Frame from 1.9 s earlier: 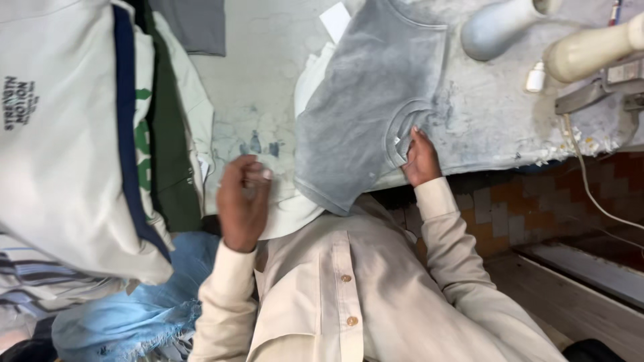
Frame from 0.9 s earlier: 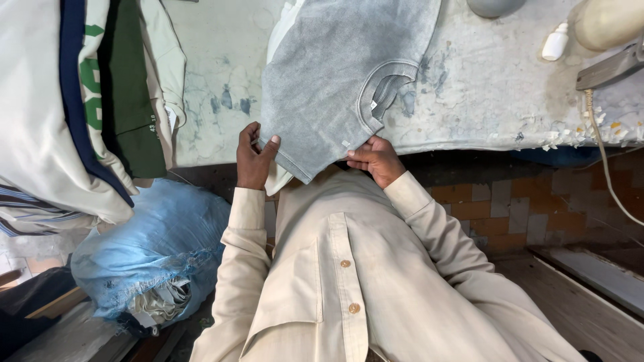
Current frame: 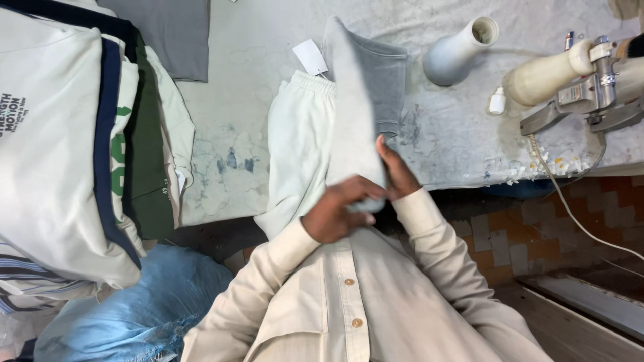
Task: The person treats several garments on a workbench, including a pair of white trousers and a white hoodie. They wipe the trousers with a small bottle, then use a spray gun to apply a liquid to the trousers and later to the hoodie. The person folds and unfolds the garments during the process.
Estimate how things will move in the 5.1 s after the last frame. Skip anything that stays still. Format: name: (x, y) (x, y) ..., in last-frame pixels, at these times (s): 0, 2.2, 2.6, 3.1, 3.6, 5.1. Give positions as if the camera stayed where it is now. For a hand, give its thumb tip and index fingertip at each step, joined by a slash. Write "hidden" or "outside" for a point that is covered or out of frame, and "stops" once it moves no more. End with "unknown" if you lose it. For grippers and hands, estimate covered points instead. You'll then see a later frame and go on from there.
white trousers with blue logo: (299, 146) (292, 102) (337, 136) (332, 173) (370, 177) (311, 25)
left hand: (362, 212)/(370, 189) (283, 116)/(278, 101) (337, 166)/(344, 141) (312, 171)/(320, 151) (370, 207)/(377, 181) (180, 34)/(164, 19)
right hand: (366, 142)/(357, 138) outside/(632, 74) (342, 157)/(336, 141) (353, 184)/(351, 150) (384, 188)/(371, 183) (451, 46)/(472, 3)

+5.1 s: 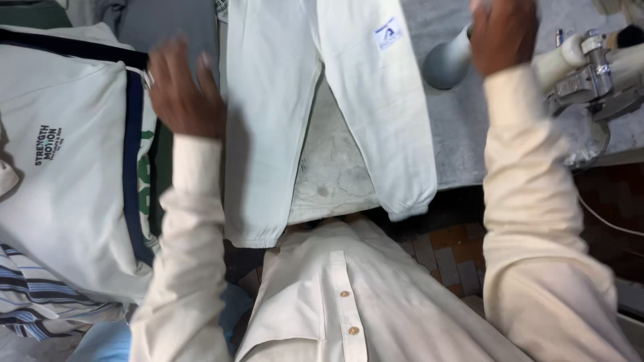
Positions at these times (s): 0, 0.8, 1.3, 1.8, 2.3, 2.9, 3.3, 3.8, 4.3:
white trousers with blue logo: (317, 50) (320, 73) (325, 122) (328, 131) stops
left hand: (200, 70)/(186, 58) (242, 229)/(239, 226) (187, 302)/(176, 308) (297, 177)/(286, 173) (351, 101)/(341, 63) (353, 102)/(339, 62) (353, 99)/(336, 62) (350, 99)/(333, 65) (344, 83)/(335, 62)
right hand: (447, 56)/(462, 16) (437, 187)/(427, 186) (480, 217)/(469, 218) (410, 177)/(414, 172) (328, 120)/(329, 108) (330, 119)/(336, 115) (344, 132)/(350, 126) (335, 122)/(338, 119) (465, 159)/(466, 163)

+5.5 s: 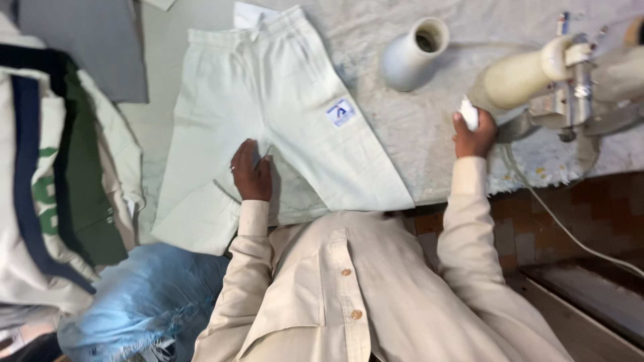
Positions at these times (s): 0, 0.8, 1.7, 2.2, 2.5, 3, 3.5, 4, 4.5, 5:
white trousers with blue logo: (270, 133) (270, 133) (270, 133) (267, 135) (272, 133) (276, 121) (272, 126) (278, 123) stops
small white bottle: (469, 115) (297, 138) (393, 121) (420, 104) stops
left hand: (266, 153)/(252, 134) (297, 165)/(291, 159) (238, 190)/(202, 171) (210, 163)/(199, 158) (254, 152)/(233, 132) (275, 151)/(287, 136) (247, 125)/(252, 110) (262, 136)/(269, 119) (274, 140)/(282, 121) (279, 140)/(287, 123)
right hand: (448, 105)/(459, 97) (287, 143)/(285, 129) (379, 117)/(399, 106) (421, 130)/(446, 119) (340, 156)/(341, 142) (301, 187)/(288, 170) (301, 184)/(288, 168) (303, 184)/(290, 171) stops

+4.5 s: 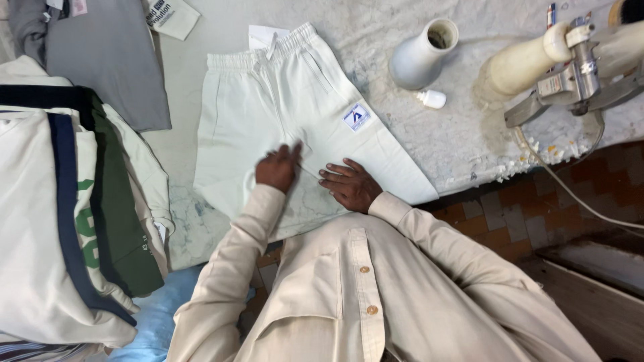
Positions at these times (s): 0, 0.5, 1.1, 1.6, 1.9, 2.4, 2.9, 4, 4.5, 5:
white trousers with blue logo: (295, 134) (297, 134) (283, 146) (288, 146) (287, 146) (297, 141) (327, 221) (406, 256) (491, 57) (437, 152)
left hand: (293, 151)/(300, 132) (300, 150)/(306, 133) (115, 281)/(116, 255) (194, 321)/(205, 307) (227, 261)/(233, 267) (241, 59)/(213, 59) (250, 245)/(260, 233) outside (331, 197)/(326, 185) (274, 179)/(257, 154)
right hand: (328, 191)/(314, 180) (329, 192)/(315, 182) (312, 179)/(314, 140) (297, 142)/(300, 131) (303, 143)/(304, 147) (373, 193)/(385, 191) (391, 219)/(377, 212) (458, 349)/(496, 300) unknown

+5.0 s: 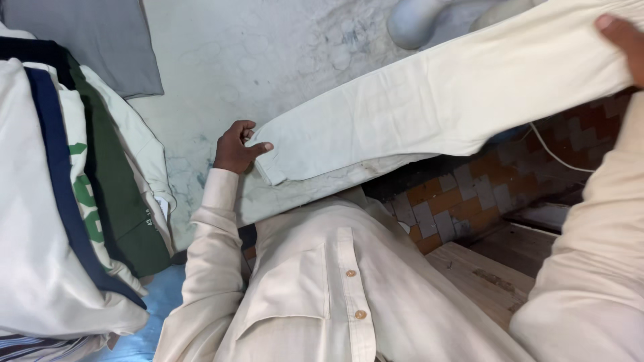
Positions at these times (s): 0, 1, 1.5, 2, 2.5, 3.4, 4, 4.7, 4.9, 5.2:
white trousers with blue logo: (443, 101) (318, 135) outside outside outside hidden hidden hidden hidden hidden
white hoodie with black lettering: (28, 206) (28, 206) (28, 206) (28, 206) (28, 206) outside (265, 109) (321, 130) (339, 173) (337, 181)
left hand: (277, 145)/(256, 121) (265, 155)/(228, 134) outside (332, 105)/(319, 88) (279, 139)/(269, 131) outside (308, 160)/(308, 140) (241, 193)/(239, 197) (194, 227)/(194, 222) (147, 198)/(147, 184)
right hand: (577, 24)/(592, 11) (377, 129)/(377, 122) outside unknown

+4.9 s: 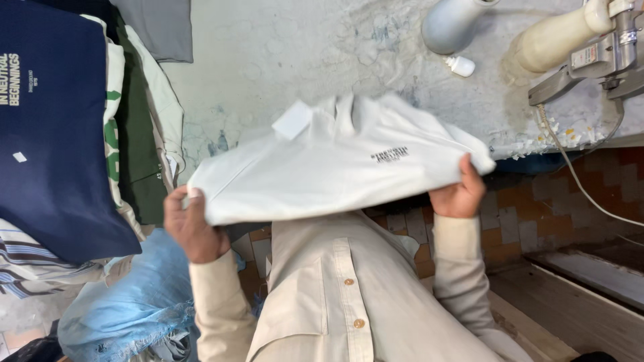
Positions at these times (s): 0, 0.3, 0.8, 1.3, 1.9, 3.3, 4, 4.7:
white hoodie with black lettering: (342, 166) (335, 172) (324, 123) (319, 134) stops
spray gun with cream tank: (574, 48) (574, 48) (574, 48) (574, 48) (574, 48) (574, 48) (517, 191) (453, 260)
left hand: (194, 189)/(196, 185) (155, 152)/(160, 141) (263, 170)/(244, 178) (255, 195)/(240, 192) (251, 160)/(240, 172) (375, 167)/(368, 146) (409, 190)/(412, 153) (391, 187)/(403, 165)
right hand: (470, 152)/(450, 135) (488, 105)/(457, 99) (398, 150)/(418, 143) (402, 161)/(412, 178) (405, 153)/(417, 175) (526, 127)/(547, 123) (497, 216)/(508, 202) (437, 282)/(450, 268)

